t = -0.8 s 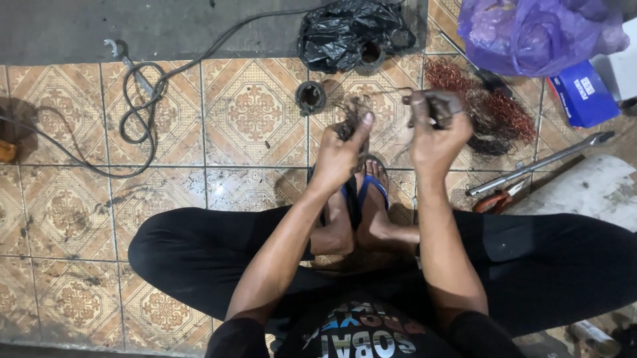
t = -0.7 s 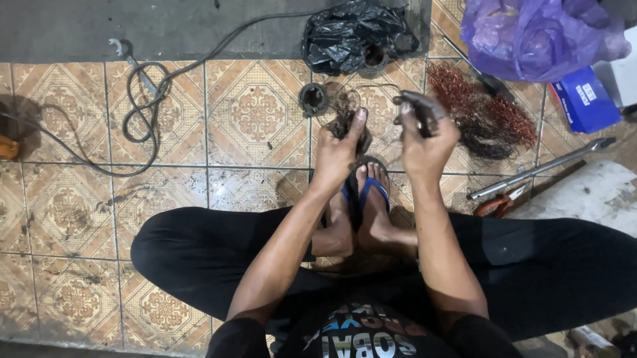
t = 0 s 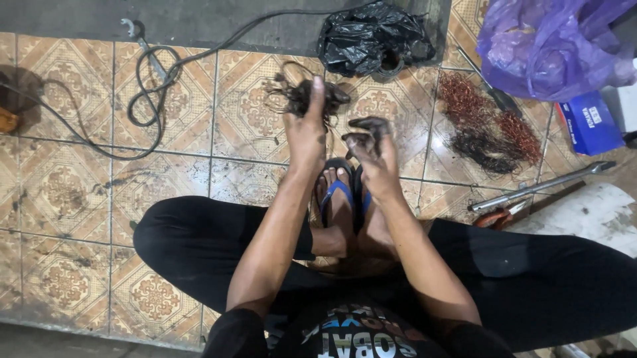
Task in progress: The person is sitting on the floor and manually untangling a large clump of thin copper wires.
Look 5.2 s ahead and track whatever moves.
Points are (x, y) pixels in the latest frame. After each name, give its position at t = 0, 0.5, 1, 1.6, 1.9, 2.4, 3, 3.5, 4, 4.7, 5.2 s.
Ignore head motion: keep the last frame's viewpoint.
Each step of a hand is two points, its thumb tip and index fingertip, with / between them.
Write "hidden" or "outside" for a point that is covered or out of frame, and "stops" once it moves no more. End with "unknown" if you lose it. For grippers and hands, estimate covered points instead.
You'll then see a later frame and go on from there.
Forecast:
tangled clump of dark copper wire: (301, 96) (289, 96) (274, 89) (374, 131) (379, 137) (346, 102) (320, 99) (290, 94) (335, 101) (376, 123) (372, 121)
left hand: (329, 89)/(327, 108) (323, 108)/(305, 87) (281, 73)/(291, 94) (400, 157)/(381, 148) (378, 165)/(363, 171) (359, 106)/(361, 128) (346, 96)/(325, 118) (291, 80)/(306, 98) (358, 116)/(350, 115) (382, 153)/(379, 153) (387, 130)/(384, 151)
right hand: (353, 141)/(365, 119) (318, 172)/(316, 159) (362, 144)/(361, 149) (407, 116)/(413, 124) (413, 115)/(425, 123) (404, 117)/(411, 91) (352, 144)/(346, 135) (346, 142)/(345, 147) (389, 136)/(393, 150) (417, 114)/(417, 119) (416, 114)/(417, 103)

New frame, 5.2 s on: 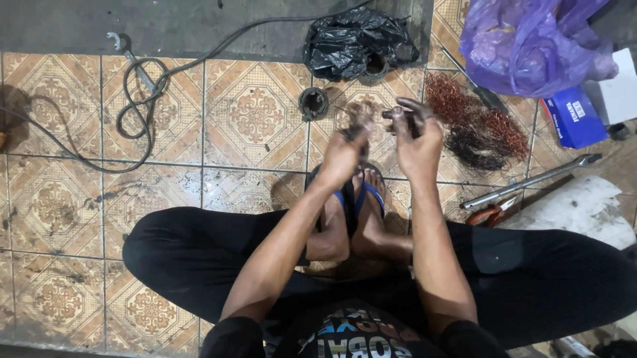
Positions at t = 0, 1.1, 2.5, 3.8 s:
tangled clump of dark copper wire: (358, 124) (322, 102) (339, 105) (377, 155)
left hand: (373, 133)/(372, 153) (344, 120)/(335, 119) (349, 131)/(338, 149) (379, 175)/(370, 182)
right hand: (401, 116)/(401, 105) (343, 145)/(341, 138) (384, 138)/(374, 134) (394, 153)/(392, 155)

